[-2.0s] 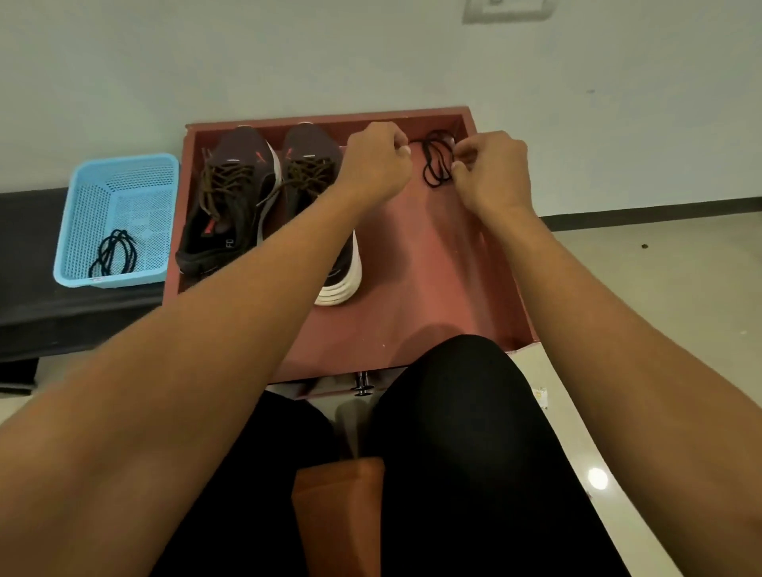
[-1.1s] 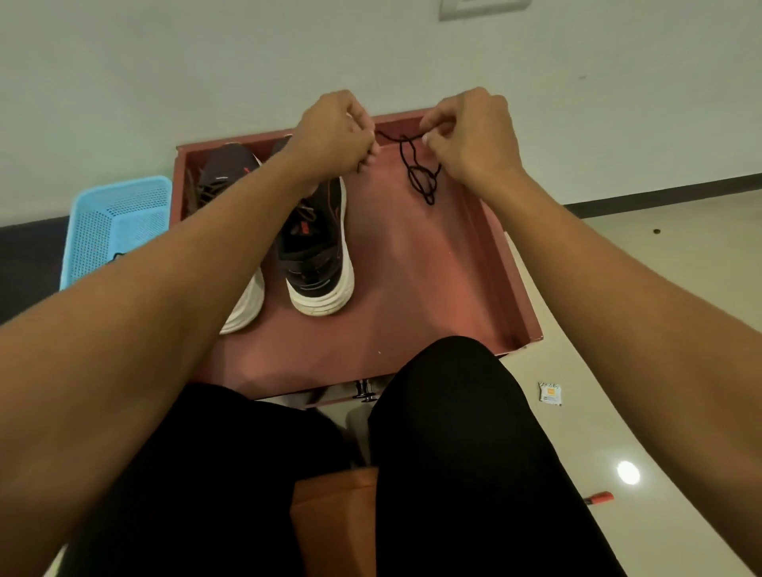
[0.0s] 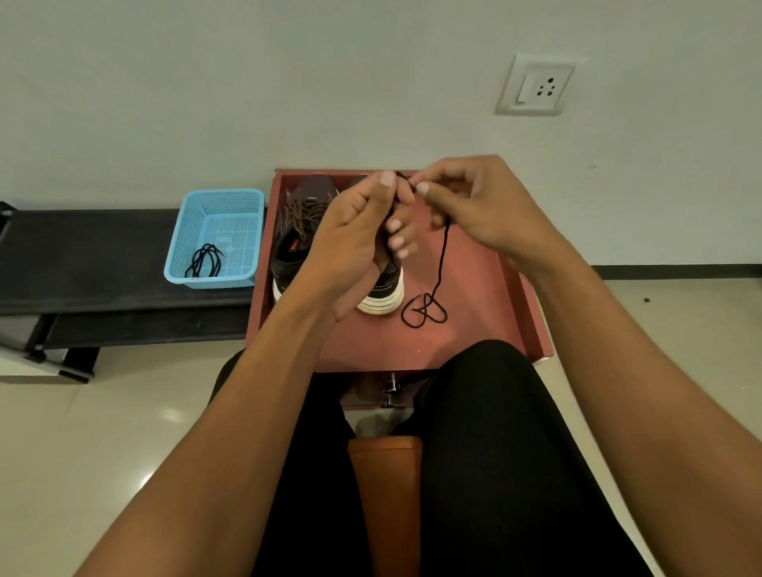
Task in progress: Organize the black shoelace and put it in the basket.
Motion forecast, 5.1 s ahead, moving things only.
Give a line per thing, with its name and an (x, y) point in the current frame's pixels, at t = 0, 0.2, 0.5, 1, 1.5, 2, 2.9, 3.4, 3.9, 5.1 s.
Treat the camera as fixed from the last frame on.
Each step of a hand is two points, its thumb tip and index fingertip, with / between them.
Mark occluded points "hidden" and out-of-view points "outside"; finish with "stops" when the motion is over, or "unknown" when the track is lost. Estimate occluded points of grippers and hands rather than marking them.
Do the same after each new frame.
black shoelace: (439, 271) (378, 252) (424, 264) (416, 219) (368, 231) (413, 206) (344, 216) (414, 241) (365, 216) (228, 250)
left hand: (391, 179)/(411, 207) (354, 178)/(380, 191) (380, 216)/(392, 236) (398, 195)/(419, 227) (361, 191)/(389, 207) (399, 194)/(422, 224) (322, 186)/(347, 178) (411, 220)/(434, 253) (349, 174)/(382, 185) (203, 228)/(219, 228)
right hand: (424, 185)/(412, 192) (384, 261)/(378, 278) (386, 254)/(382, 259) (426, 186)/(433, 204) (373, 283)/(387, 305) (425, 162)/(435, 194) (368, 298)/(395, 319) (431, 194)/(434, 193) (381, 243)/(377, 245) (223, 237)/(218, 235)

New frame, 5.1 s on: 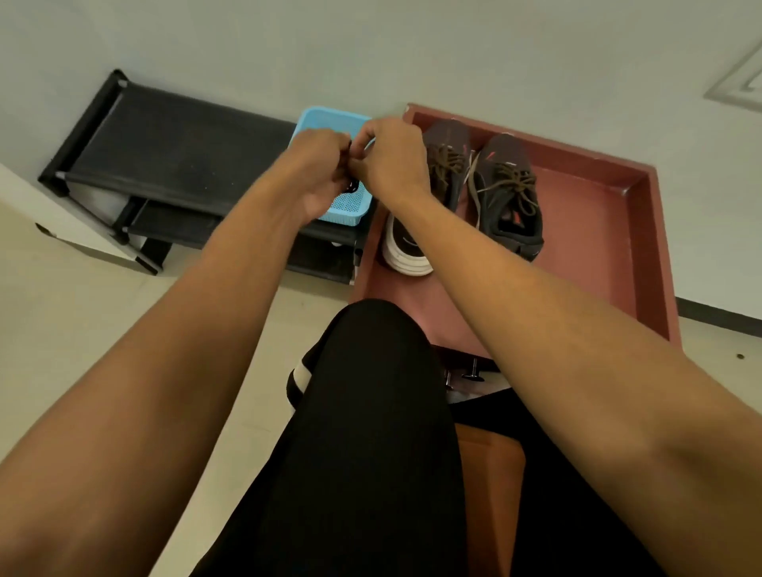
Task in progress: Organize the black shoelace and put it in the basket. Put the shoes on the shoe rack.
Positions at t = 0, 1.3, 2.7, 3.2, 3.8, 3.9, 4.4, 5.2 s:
black shoelace: (352, 182) (343, 196) stops
dark sneaker with brown laces: (436, 190) (436, 190) (461, 152) (264, 136) (57, 376) (84, 333) (151, 241) (166, 225)
dark sneaker with brown laces: (508, 202) (508, 202) (537, 172) (379, 157) (130, 355) (148, 322) (183, 237) (188, 229)
left hand: (342, 149)/(358, 154) (379, 132)/(387, 136) (453, 211)/(469, 178) (248, 234)/(262, 187) (30, 419)/(52, 379) (56, 381)/(76, 347) (131, 260)/(140, 236) (147, 233)/(153, 204)
right hand: (353, 166)/(352, 162) (392, 140)/(393, 137) (525, 235)/(526, 208) (341, 262)/(345, 238) (128, 390)/(122, 379) (145, 355)/(141, 349) (198, 249)/(191, 247) (197, 241)/(189, 216)

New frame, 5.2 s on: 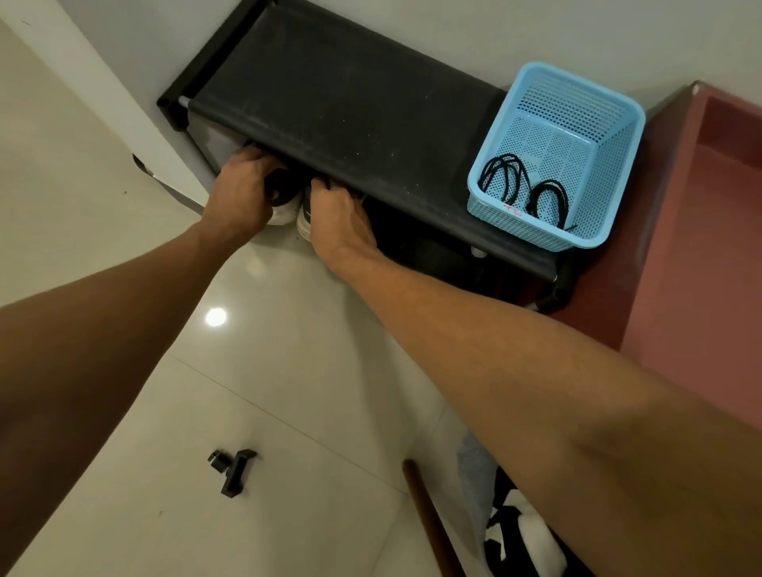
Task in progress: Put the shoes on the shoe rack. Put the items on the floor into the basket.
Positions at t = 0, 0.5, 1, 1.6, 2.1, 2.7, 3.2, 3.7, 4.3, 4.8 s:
black phone mount: (233, 470) (233, 470) (233, 470) (233, 470) (233, 470) (233, 470) (233, 470) (233, 470) (232, 466) (250, 454)
left hand: (265, 200)/(279, 164) (297, 318)/(283, 244) unknown
right hand: (323, 223)/(320, 189) (341, 294)/(355, 210) unknown

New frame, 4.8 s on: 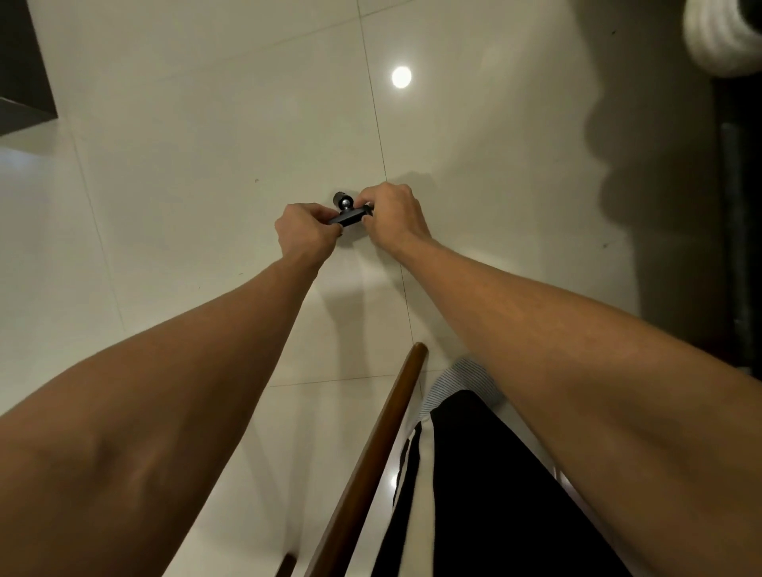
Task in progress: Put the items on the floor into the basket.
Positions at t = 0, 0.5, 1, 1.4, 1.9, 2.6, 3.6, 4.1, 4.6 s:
black phone mount: (349, 213) (429, 135) hidden hidden outside outside outside stops
left hand: (335, 231)/(338, 217) (399, 152)/(410, 138) unknown
right hand: (376, 216)/(361, 215) (477, 150)/(449, 130) unknown

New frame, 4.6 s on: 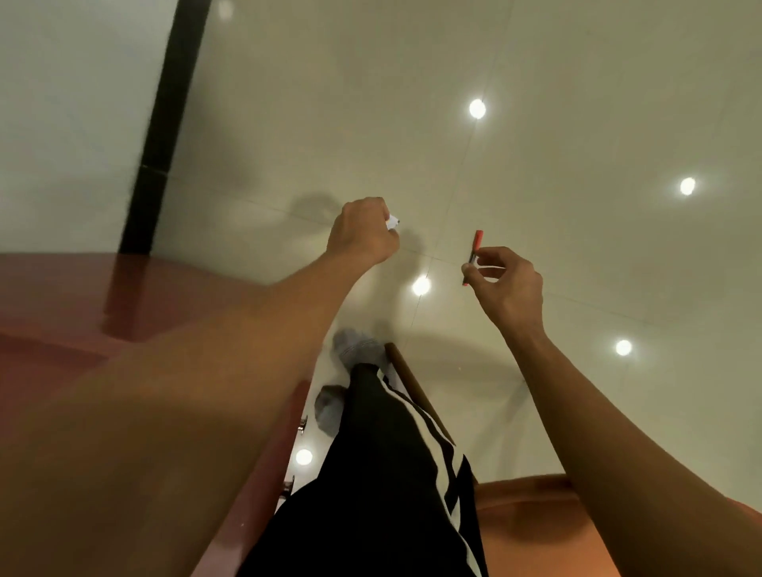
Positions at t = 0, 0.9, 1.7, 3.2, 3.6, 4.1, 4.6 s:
small white packet: (392, 222) (389, 232) (390, 231) outside outside outside outside
black marker with red cap: (473, 256) (472, 257) (458, 241) outside outside outside outside
left hand: (386, 230)/(388, 221) (373, 230)/(380, 224) (378, 234)/(382, 229) outside outside outside outside
right hand: (470, 264)/(479, 255) (467, 270)/(476, 267) (452, 258)/(458, 252) outside outside outside outside

